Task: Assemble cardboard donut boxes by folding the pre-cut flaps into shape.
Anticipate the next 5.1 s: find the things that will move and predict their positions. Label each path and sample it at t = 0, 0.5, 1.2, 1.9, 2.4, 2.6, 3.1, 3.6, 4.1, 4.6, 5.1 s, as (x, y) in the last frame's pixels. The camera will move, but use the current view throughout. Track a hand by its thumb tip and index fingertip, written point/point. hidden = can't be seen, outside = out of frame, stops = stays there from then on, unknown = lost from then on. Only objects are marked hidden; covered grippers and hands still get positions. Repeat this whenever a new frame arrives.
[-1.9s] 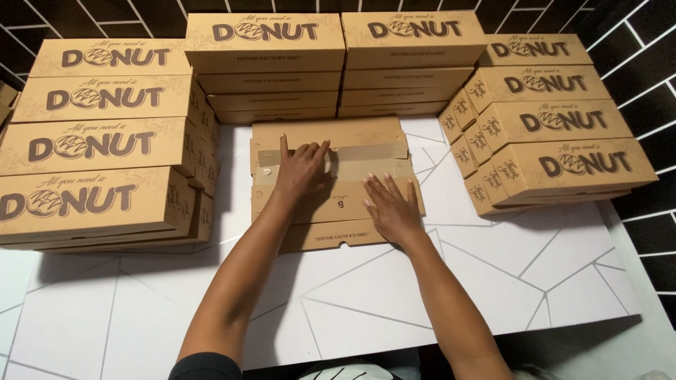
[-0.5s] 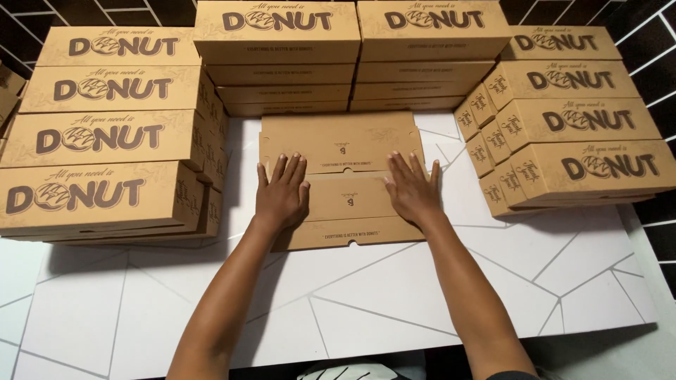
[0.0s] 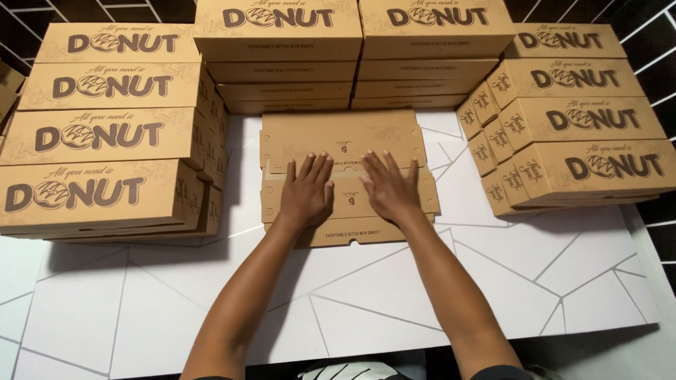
flat cardboard donut box blank: (345, 172) (345, 172) (355, 165) (350, 191) (348, 194) (348, 193) (347, 194) (347, 195) (347, 192) stops
left hand: (330, 182)/(330, 160) (335, 177)/(333, 158) (304, 127)/(314, 116) (335, 227)/(330, 209) (331, 196)/(332, 177) (308, 196)/(306, 175) (310, 195)/(308, 174) (331, 196)/(331, 173) (338, 198)/(334, 175) (330, 233)/(318, 177) (327, 224)/(334, 184)
right hand: (364, 178)/(364, 159) (348, 182)/(352, 161) (370, 195)/(365, 198) (361, 210)/(361, 203) (355, 197)/(362, 175) (380, 194)/(387, 173) (380, 193)/(380, 175) (356, 197)/(354, 179) (345, 196)/(346, 178) (388, 209)/(398, 196) (372, 238)/(375, 238)

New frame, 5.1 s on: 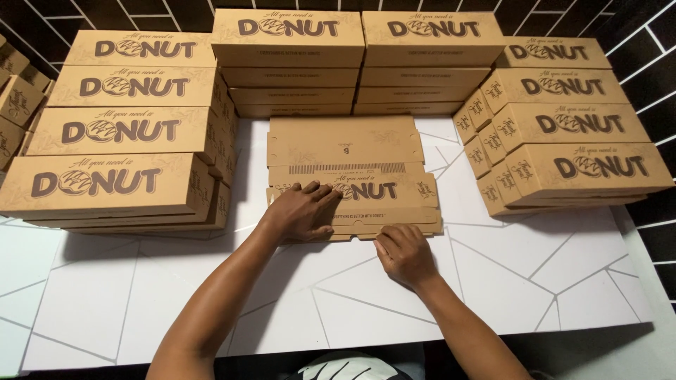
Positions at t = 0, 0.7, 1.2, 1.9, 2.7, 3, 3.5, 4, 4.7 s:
flat cardboard donut box blank: (353, 195) (358, 176) (345, 161) (347, 170) stops
left hand: (332, 229)/(340, 190) (321, 143)/(336, 120) (350, 200)/(341, 170) (354, 221)/(342, 177) stops
right hand: (376, 242)/(379, 242) (373, 228)/(379, 200) (377, 215)/(376, 215) (416, 231)/(436, 216) (392, 245)/(403, 225) (395, 229)/(400, 213) (399, 228)/(401, 214) (404, 234)/(404, 219) (395, 229)/(398, 212)

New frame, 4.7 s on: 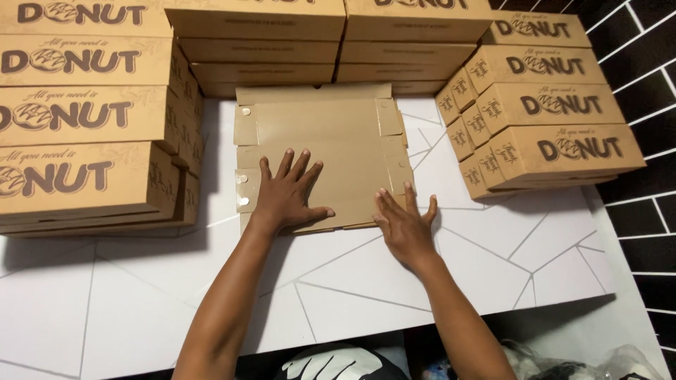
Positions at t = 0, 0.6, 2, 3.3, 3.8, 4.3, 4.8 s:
right hand: (375, 214)/(378, 196) (381, 228)/(380, 211) (395, 211)/(407, 190) (381, 185)/(382, 168) (380, 195)/(380, 178) (382, 197)/(382, 180) (380, 188)/(399, 158)

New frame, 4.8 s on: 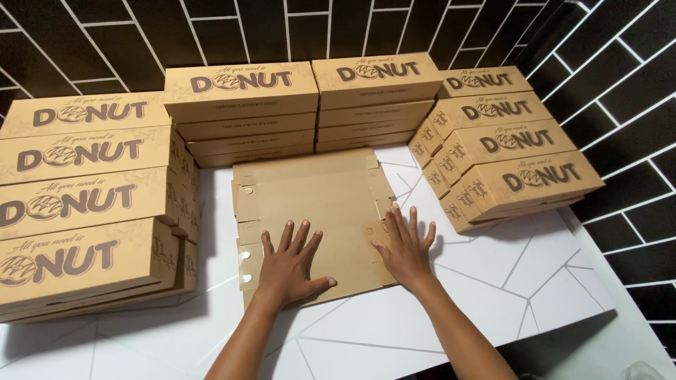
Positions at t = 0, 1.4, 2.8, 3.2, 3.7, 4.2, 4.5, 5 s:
left hand: (336, 280)/(321, 234) (327, 260)/(314, 231) stops
right hand: (373, 241)/(387, 210) (366, 240)/(367, 223) (368, 203)/(359, 186) (362, 201)/(361, 189) (361, 202)/(361, 187) (360, 191)/(361, 176) (359, 191)/(361, 176) (358, 175)/(360, 161)

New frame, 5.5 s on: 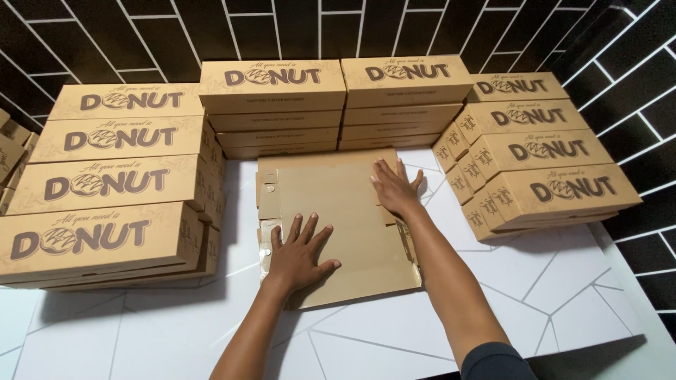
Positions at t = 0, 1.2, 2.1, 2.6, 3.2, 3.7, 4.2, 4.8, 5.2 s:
flat cardboard donut box blank: (337, 229) (335, 213) (334, 210) stops
left hand: (338, 259)/(330, 228) (303, 246)/(310, 226) (281, 272)/(286, 247) (299, 254)/(299, 235) (306, 259)/(298, 234) (305, 262)/(261, 236) (305, 260)/(300, 234) (311, 260)/(301, 230) (313, 259)/(302, 232)
right hand: (374, 177)/(375, 164) (363, 246)/(374, 221) stops

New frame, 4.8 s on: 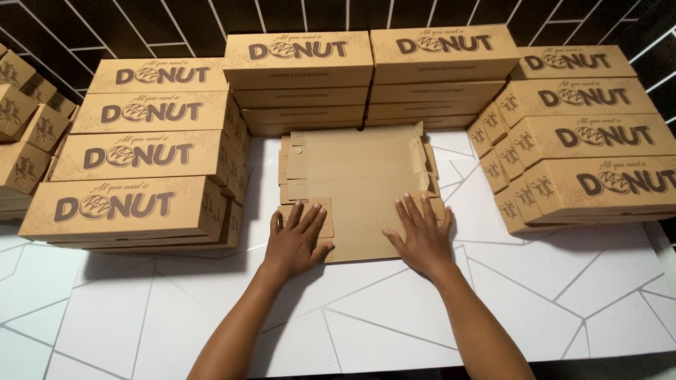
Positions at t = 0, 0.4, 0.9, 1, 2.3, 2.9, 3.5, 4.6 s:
left hand: (332, 243)/(324, 213) (333, 242)/(324, 215) (333, 241)/(322, 210) (335, 240)/(320, 201) (333, 239)/(325, 214) (330, 233)/(328, 225) (317, 207)/(306, 188) (328, 207)/(318, 187)

